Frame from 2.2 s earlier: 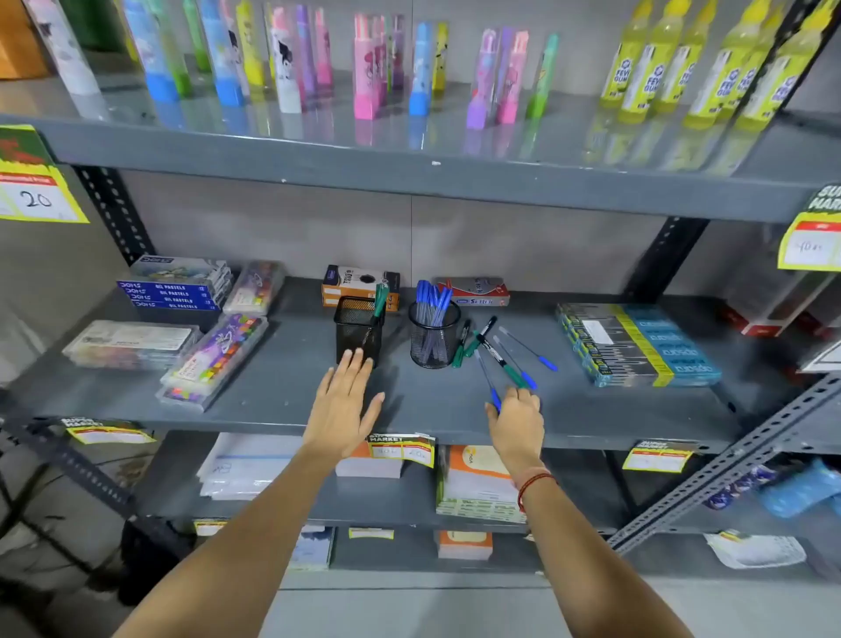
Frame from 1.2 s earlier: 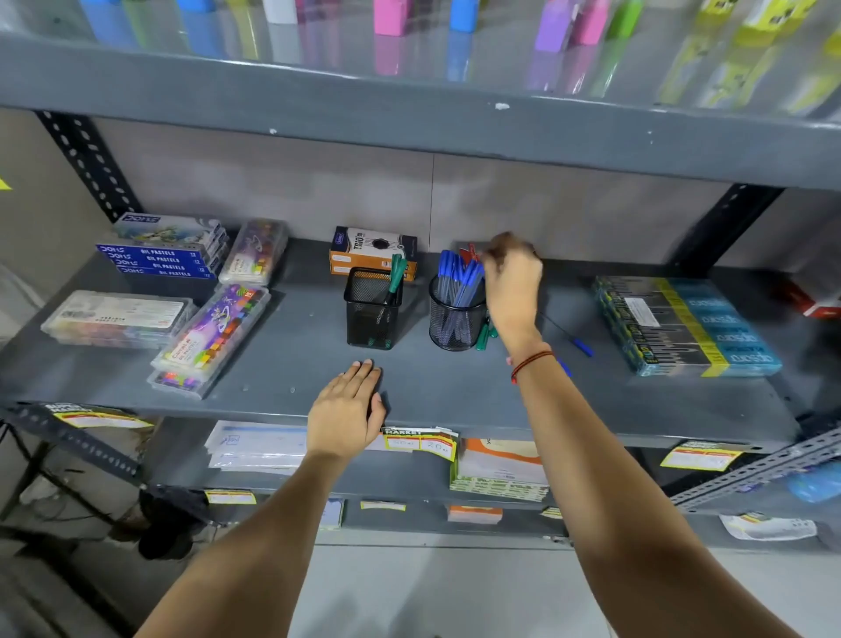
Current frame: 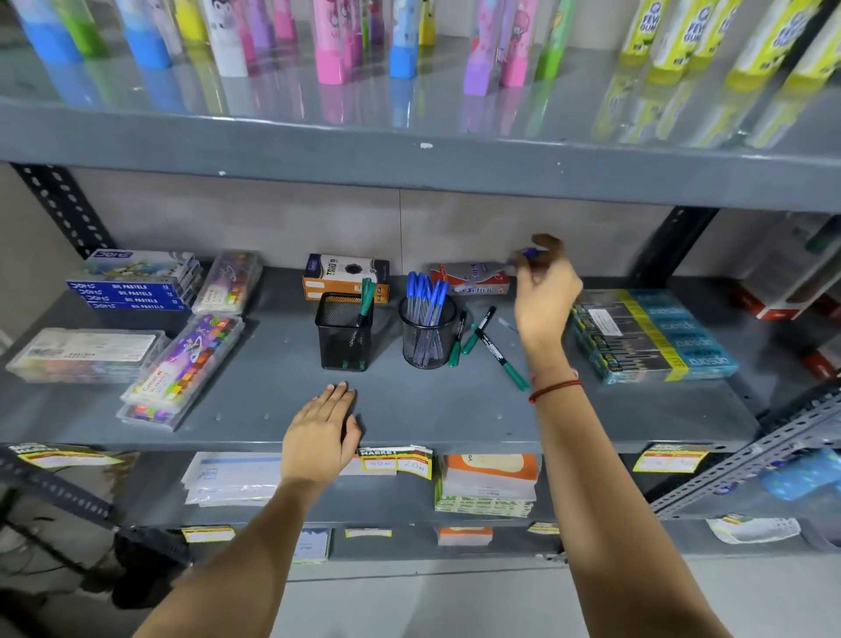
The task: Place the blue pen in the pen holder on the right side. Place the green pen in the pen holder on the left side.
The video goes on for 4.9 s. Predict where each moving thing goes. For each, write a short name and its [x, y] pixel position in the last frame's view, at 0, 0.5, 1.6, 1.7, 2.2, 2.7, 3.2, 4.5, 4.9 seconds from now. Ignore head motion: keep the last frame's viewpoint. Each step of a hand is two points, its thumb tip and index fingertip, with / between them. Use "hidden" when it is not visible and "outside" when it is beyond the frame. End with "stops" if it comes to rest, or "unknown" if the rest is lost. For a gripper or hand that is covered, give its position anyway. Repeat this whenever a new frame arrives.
blue ballpoint pen: [531, 345] [531, 345] [512, 290] [484, 266] hidden hidden hidden hidden hidden
green-capped pen: [502, 360] [502, 360] [502, 360] [502, 360] [500, 358] [499, 355] [501, 308] hidden hidden
left hand: [350, 418]/[346, 405] [349, 418]/[346, 406] [352, 418]/[346, 403] [352, 418]/[346, 402] [351, 417]/[346, 403] [352, 417]/[347, 401] [348, 414]/[342, 394] [332, 415]/[330, 399] [332, 414]/[330, 398]
right hand: [519, 259]/[529, 246] [437, 295]/[439, 284] [532, 262]/[537, 255] [512, 235]/[519, 228] [449, 304]/[459, 282] [518, 381]/[527, 376] [506, 269]/[518, 266] [433, 288]/[429, 279] [442, 371]/[454, 349]

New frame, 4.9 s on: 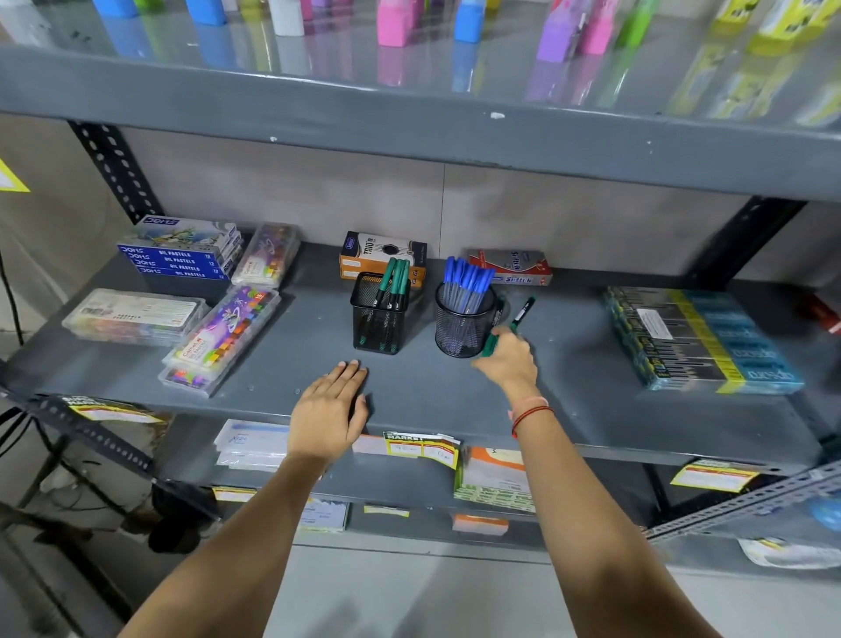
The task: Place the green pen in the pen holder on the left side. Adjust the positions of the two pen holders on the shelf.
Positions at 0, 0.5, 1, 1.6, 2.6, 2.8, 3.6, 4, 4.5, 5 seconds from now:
green-capped pen: [494, 333] [504, 337] [430, 256] hidden hidden hidden hidden hidden hidden hidden
green-capped pen: [520, 316] [520, 316] [520, 316] [520, 316] [521, 337] [481, 287] hidden hidden hidden hidden
square black mesh pen holder: [378, 314] [378, 314] [378, 314] [378, 314] [378, 314] [378, 314] [378, 314] [378, 314] [378, 307] [376, 341]
round black mesh pen holder: [464, 322] [464, 322] [464, 322] [464, 322] [464, 322] [464, 322] [464, 322] [464, 322] [462, 316] [479, 359]
left hand: [361, 395]/[360, 379] [363, 395]/[360, 379] [362, 396]/[360, 380] [360, 396]/[360, 381] [363, 396]/[360, 380] [361, 395]/[359, 379] [361, 396]/[361, 379] [372, 378]/[351, 348] [407, 324]/[363, 308] [406, 358]/[360, 343]
right hand: [475, 362]/[489, 339] [517, 348]/[521, 346] [455, 226]/[458, 221] [437, 269]/[443, 247] [540, 332]/[542, 327] [515, 253]/[515, 252] [413, 288]/[417, 250] [462, 317]/[505, 294] [438, 320]/[481, 295] [452, 361]/[497, 332]

